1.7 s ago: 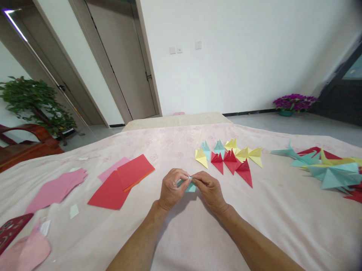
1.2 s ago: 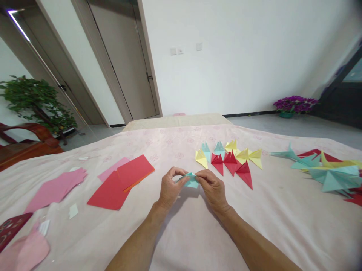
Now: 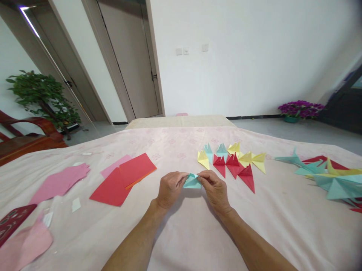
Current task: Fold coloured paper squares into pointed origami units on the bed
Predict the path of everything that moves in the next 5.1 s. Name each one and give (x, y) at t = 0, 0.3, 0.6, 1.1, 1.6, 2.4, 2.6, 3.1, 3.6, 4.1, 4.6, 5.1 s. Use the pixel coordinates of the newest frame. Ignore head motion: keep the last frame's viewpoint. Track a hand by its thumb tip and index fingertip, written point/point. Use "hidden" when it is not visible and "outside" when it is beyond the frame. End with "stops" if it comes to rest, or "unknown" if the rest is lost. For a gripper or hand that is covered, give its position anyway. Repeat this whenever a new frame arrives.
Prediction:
light blue folded origami paper: (192, 181) (193, 181) (193, 182) (195, 182) (195, 182) (194, 181) (194, 179) (192, 178) (192, 180) (193, 181) (190, 178) (188, 175)
left hand: (188, 178)/(190, 176) (186, 177)/(191, 175) (185, 179)/(194, 179) (191, 180)/(194, 180) (193, 181)/(194, 182) (194, 180)/(191, 181) (191, 179)/(190, 179) (190, 180)/(191, 179) (188, 178)/(185, 182) (193, 179)/(193, 177) (188, 174)/(186, 177) (181, 166)/(184, 170)

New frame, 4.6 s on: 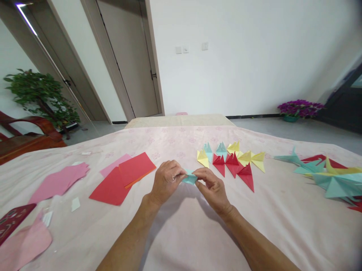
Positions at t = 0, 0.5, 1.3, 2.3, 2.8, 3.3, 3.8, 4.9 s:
light blue folded origami paper: (189, 177) (187, 175) (190, 169) (200, 180) (193, 175) stops
left hand: (187, 173)/(185, 176) (180, 165)/(184, 169) (188, 174)/(193, 180) (198, 181)/(201, 180) (191, 179)/(193, 171) (189, 180)/(193, 171) (188, 181)/(193, 171) (189, 181)/(195, 173)
right hand: (196, 181)/(192, 176) (197, 177)/(194, 176) (196, 184)/(187, 179) (195, 178)/(196, 179) (197, 177)/(199, 174) (197, 176)/(197, 176) (198, 175)/(198, 176) (205, 170)/(204, 167)

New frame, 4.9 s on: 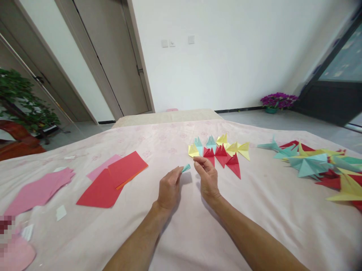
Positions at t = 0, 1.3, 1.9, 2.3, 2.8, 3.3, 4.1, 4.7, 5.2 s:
left hand: (181, 175)/(186, 167) (180, 169)/(183, 169) (179, 169)/(184, 168) (180, 170)/(185, 169) (181, 171)/(186, 171) (181, 170)/(185, 171) (184, 172)/(187, 173) stops
right hand: (196, 163)/(194, 160) (191, 170)/(190, 162) (190, 172)/(188, 163) (188, 173)/(184, 166) (187, 174)/(184, 169) (188, 173)/(186, 170) (189, 170)/(188, 171) stops

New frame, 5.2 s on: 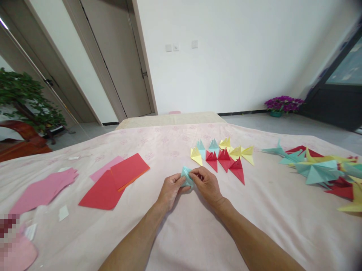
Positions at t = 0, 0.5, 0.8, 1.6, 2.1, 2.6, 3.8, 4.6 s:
light blue folded origami paper: (187, 177) (186, 177) (185, 175) (186, 175) (187, 177) (185, 173) (182, 172) (181, 169)
left hand: (188, 177)/(190, 178) (189, 177)/(192, 177) (188, 176)/(192, 174) (190, 177)/(192, 174) (190, 177)/(192, 176) (185, 174)/(188, 174) (180, 170)/(180, 168) (180, 171)/(180, 165)
right hand: (192, 174)/(190, 176) (190, 174)/(191, 176) (187, 177)/(188, 176) (187, 176)/(189, 178) (189, 173)/(188, 176) (188, 175)/(190, 175) (185, 179)/(186, 181) (189, 179)/(189, 176)

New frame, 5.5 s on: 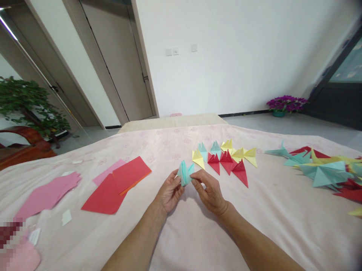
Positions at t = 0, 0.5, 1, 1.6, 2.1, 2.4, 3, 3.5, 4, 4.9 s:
left hand: (182, 177)/(181, 170) (184, 179)/(187, 175) (185, 182)/(189, 180) (182, 177)/(186, 175) (183, 178)/(186, 175) (184, 178)/(187, 176) (187, 179)/(189, 176) (188, 179)/(187, 178) (188, 179)/(187, 178) (189, 181)/(191, 179)
right hand: (194, 181)/(190, 179) (195, 177)/(192, 175) (192, 178)/(197, 186) (195, 179)/(190, 172) (193, 180)/(188, 172) (192, 181)/(188, 173) (194, 178)/(190, 172) (194, 178)/(190, 173) stops

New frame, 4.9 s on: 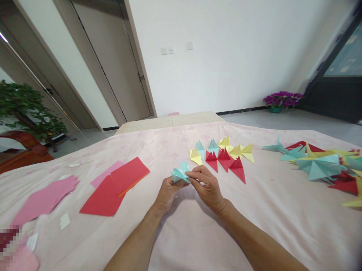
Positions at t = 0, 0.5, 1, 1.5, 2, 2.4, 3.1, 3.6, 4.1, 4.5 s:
left hand: (186, 180)/(189, 177) (186, 179)/(186, 176) (188, 181)/(182, 171) (188, 184)/(187, 172) (185, 180)/(182, 168) (186, 182)/(185, 170) (179, 175)/(179, 171) (178, 176)/(180, 169) (185, 183)/(184, 172) (185, 182)/(184, 176)
right hand: (190, 178)/(185, 173) (190, 178)/(185, 178) (191, 180)/(185, 180) (189, 180)/(185, 181) (188, 182)/(184, 176) (189, 179)/(185, 178) (195, 175)/(188, 175) (195, 175)/(189, 176) (194, 175)/(189, 175) (192, 177)/(187, 178)

